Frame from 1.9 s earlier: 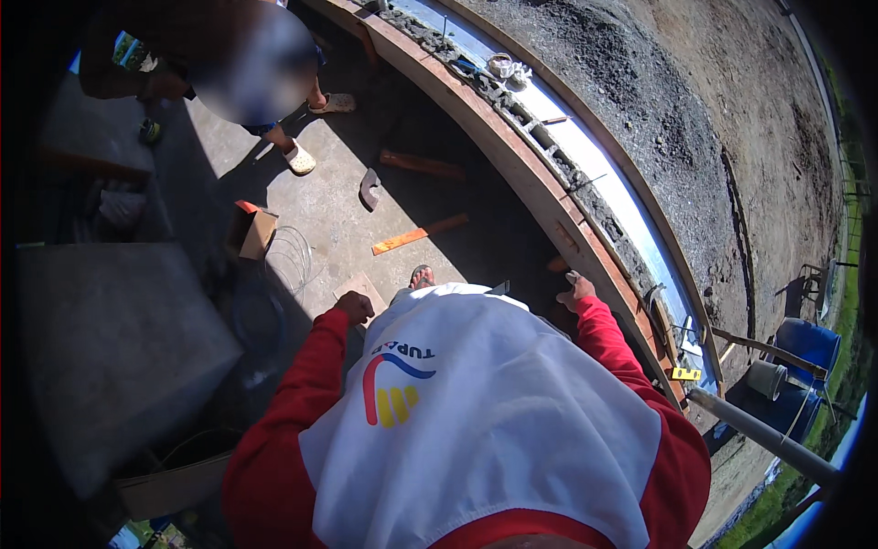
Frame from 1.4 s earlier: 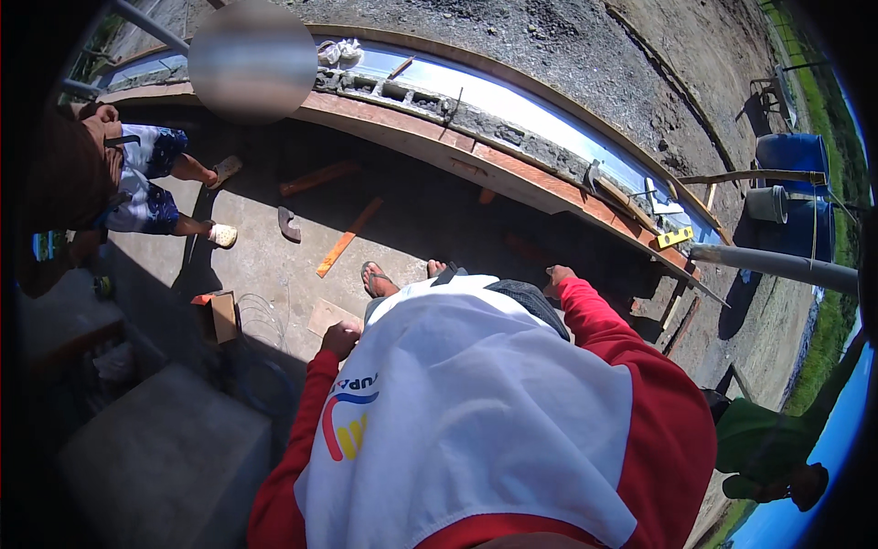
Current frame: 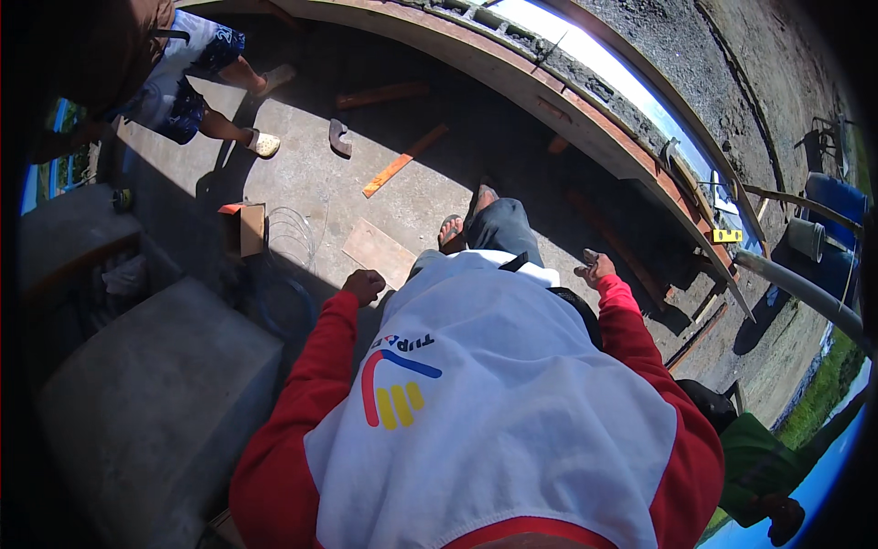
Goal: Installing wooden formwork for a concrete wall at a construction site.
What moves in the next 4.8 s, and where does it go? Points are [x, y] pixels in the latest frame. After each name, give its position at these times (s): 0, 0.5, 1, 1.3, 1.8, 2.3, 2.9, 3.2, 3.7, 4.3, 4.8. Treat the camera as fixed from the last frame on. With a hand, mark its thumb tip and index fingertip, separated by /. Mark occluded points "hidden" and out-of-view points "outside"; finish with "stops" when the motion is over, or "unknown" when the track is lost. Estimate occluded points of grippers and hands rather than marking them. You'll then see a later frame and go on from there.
short orange wooden stake: [405, 159] [405, 159] [405, 159] [405, 159] [411, 162] [438, 130] [582, 198] [633, 205] [644, 193] [638, 187] [632, 183]
left hand: [383, 285]/[382, 287] [403, 225]/[392, 221] [405, 228]/[380, 216] [393, 226]/[367, 215] [404, 231]/[378, 219] [371, 133]/[360, 142] [592, 217]/[581, 193] [641, 216]/[635, 199] [648, 197]/[641, 185] [643, 191]/[629, 180] [634, 173]/[635, 171]
right hand: [574, 273]/[587, 255] [550, 204]/[555, 190] [462, 147]/[464, 148] [430, 134]/[429, 127] [451, 162]/[450, 162] [521, 148]/[507, 138] [631, 243]/[629, 225] [675, 244]/[675, 230] [669, 204]/[670, 186] [661, 192]/[655, 173] [666, 195]/[654, 176]

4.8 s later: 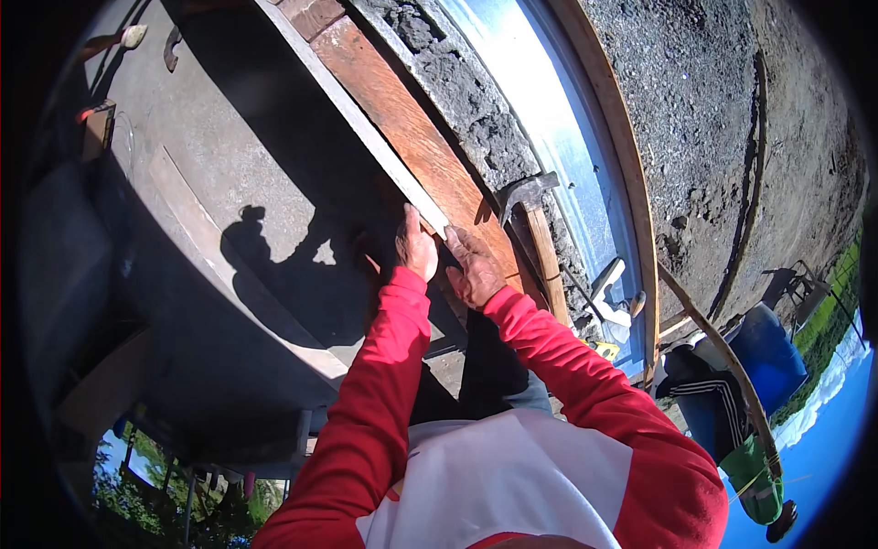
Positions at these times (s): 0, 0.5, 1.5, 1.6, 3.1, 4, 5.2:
short orange wooden stake: [409, 220] [377, 258] [383, 241] [384, 239] [445, 243] [358, 295] [261, 327]
left hand: [406, 206]/[429, 200] [419, 234]/[435, 237] [449, 220]/[450, 217] [448, 216]/[450, 214] [435, 237]/[435, 220] [381, 282]/[396, 284] [293, 329]/[306, 307]
right hand: [459, 271]/[449, 228] [470, 266]/[457, 227] [441, 243]/[452, 220] [444, 242]/[454, 222] [607, 337]/[610, 331] [518, 355]/[522, 335] [254, 324]/[253, 276]

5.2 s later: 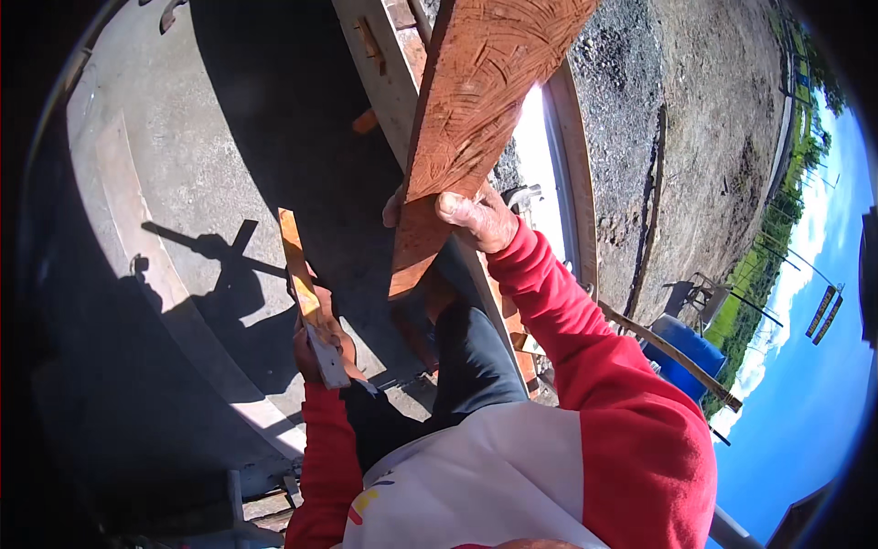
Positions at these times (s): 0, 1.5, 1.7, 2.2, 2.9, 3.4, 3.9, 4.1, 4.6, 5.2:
short orange wooden stake: [305, 291] [405, 313] [406, 311] [416, 311] [394, 317] [399, 318] [436, 230] [434, 217] stops
long reddish wooden plank: [473, 110] [574, 284] [572, 287] [578, 293] [572, 270] [565, 281] [552, 268] [549, 259] [540, 243] [533, 242]
left hand: [298, 323]/[310, 300] [401, 333]/[400, 323] [403, 329]/[403, 318] [416, 325]/[416, 310] [393, 338]/[397, 324] [398, 333]/[404, 323] [443, 226]/[446, 228] [442, 215]/[445, 218] [433, 205]/[438, 214] [434, 203]/[441, 213]
right hand: [446, 210]/[410, 179] [595, 281]/[578, 282] [590, 289]/[571, 294] [595, 290]/[578, 289] [590, 298]/[583, 255] [577, 303]/[563, 258] [573, 294]/[556, 246] stops

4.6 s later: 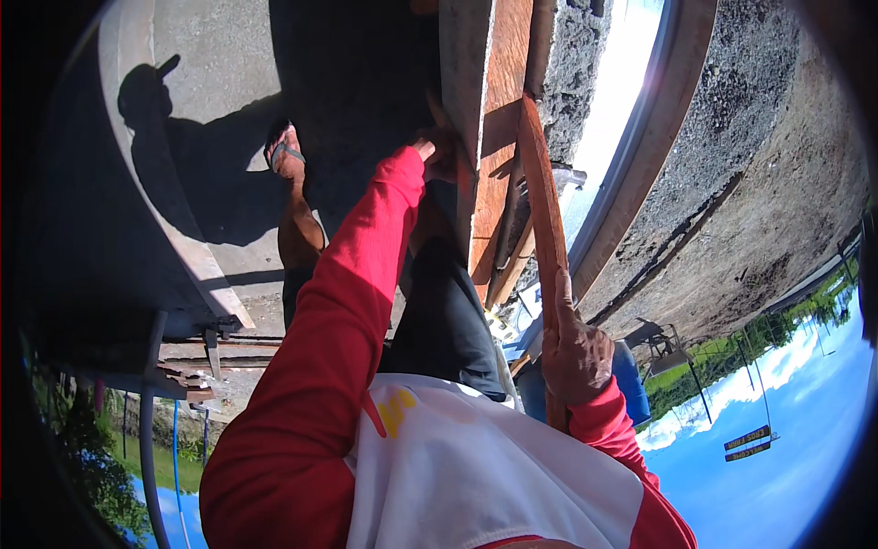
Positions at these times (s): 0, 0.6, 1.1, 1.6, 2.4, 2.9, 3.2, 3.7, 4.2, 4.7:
short orange wooden stake: [450, 144] [446, 140] [445, 139] [448, 138] [450, 140] [448, 136] [455, 150] [411, 134] [402, 136] [403, 140]
long reddish wooden plank: [551, 254] [548, 249] [546, 237] [549, 241] [553, 284] stops
claw hammer with wooden handle: [520, 251] [520, 251] [520, 251] [520, 251] [574, 214] [439, 120] [425, 123] [409, 107] [372, 108] [428, 272]
left hand: [453, 128]/[455, 140] [455, 127]/[458, 141] [451, 121]/[455, 137] [452, 123]/[454, 133] [450, 123]/[455, 131] [451, 108]/[461, 128] [408, 109]/[442, 118] [434, 118]/[448, 116] [393, 123]/[398, 115] [447, 318]/[444, 320]
right hand: [560, 332]/[575, 275] [553, 331]/[571, 271] [554, 330]/[568, 270] [556, 323]/[573, 265] [568, 201]/[584, 199] [409, 42]/[435, 31] [389, 81]/[410, 58] [450, 165]/[450, 136] [462, 183]/[455, 152] [459, 178]/[460, 153]

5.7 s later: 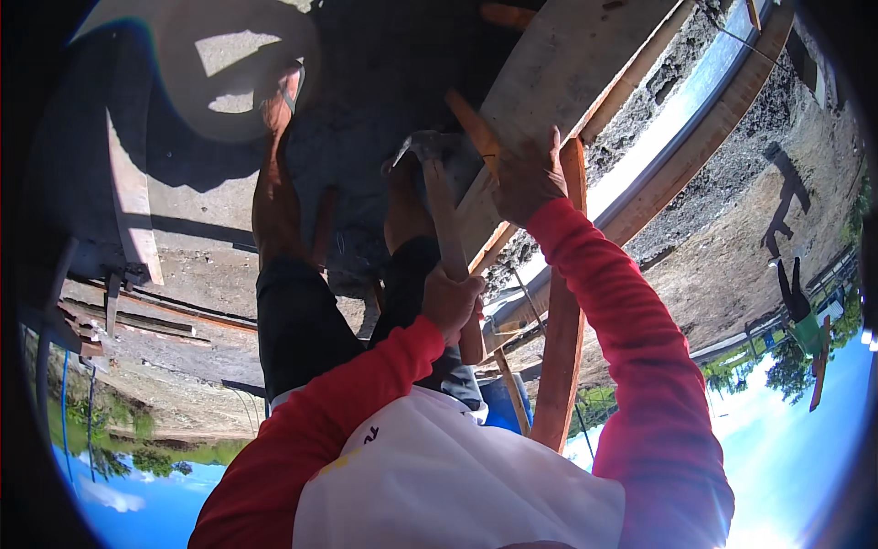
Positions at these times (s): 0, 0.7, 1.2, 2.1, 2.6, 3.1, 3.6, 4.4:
short orange wooden stake: [476, 133] [479, 133] [482, 134] [481, 133] [495, 157] stops
claw hammer with wooden handle: [447, 233] [456, 230] [422, 248] [401, 277] [392, 223] [440, 225] [371, 200] [271, 230]
left hand: [482, 294]/[473, 289] [488, 293]/[476, 287] [472, 304]/[461, 301] [437, 332]/[426, 322] [411, 231]/[401, 231] [458, 233]/[444, 221] [401, 202]/[384, 193] [294, 225]/[289, 226]
right hand: [500, 178]/[508, 164] [500, 176]/[508, 165] [500, 178]/[506, 169] [506, 179]/[508, 173] [555, 202]/[563, 175] [591, 237]/[590, 224] [614, 206]/[617, 200] [520, 267]/[540, 253]

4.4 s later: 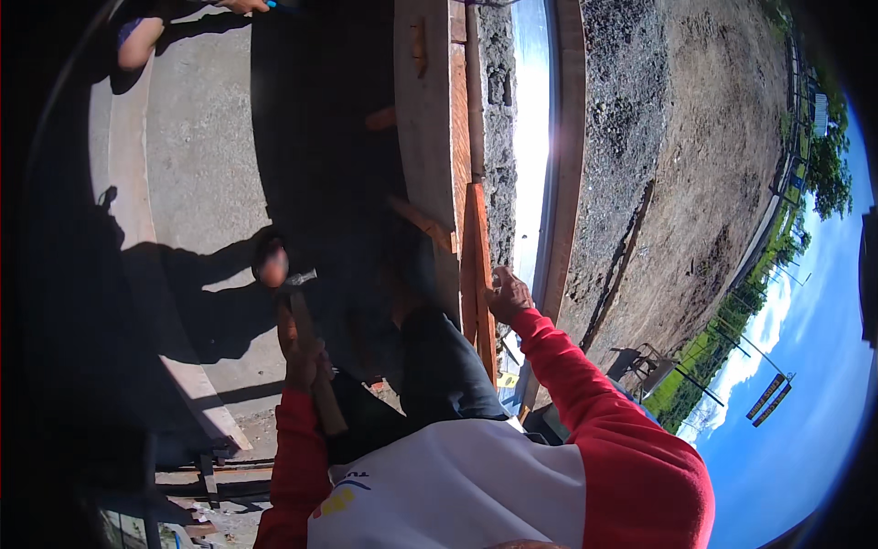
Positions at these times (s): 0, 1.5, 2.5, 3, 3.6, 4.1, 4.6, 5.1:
claw hammer with wooden handle: [310, 350] [196, 339] [257, 234] [251, 235] [253, 283] [293, 328] [324, 322] [312, 359]
left hand: [322, 341]/[321, 343] [210, 337]/[204, 340] [268, 237]/[266, 245] [264, 236]/[261, 243] [265, 279]/[263, 282] [304, 327]/[302, 329] [335, 318]/[332, 321] [323, 356]/[320, 356]
right hand: [490, 290]/[500, 272] [377, 195]/[380, 190] [331, 10]/[332, 12] outside [329, 1]/[331, 2] outside [336, 7]/[341, 9] [344, 126]/[343, 125]

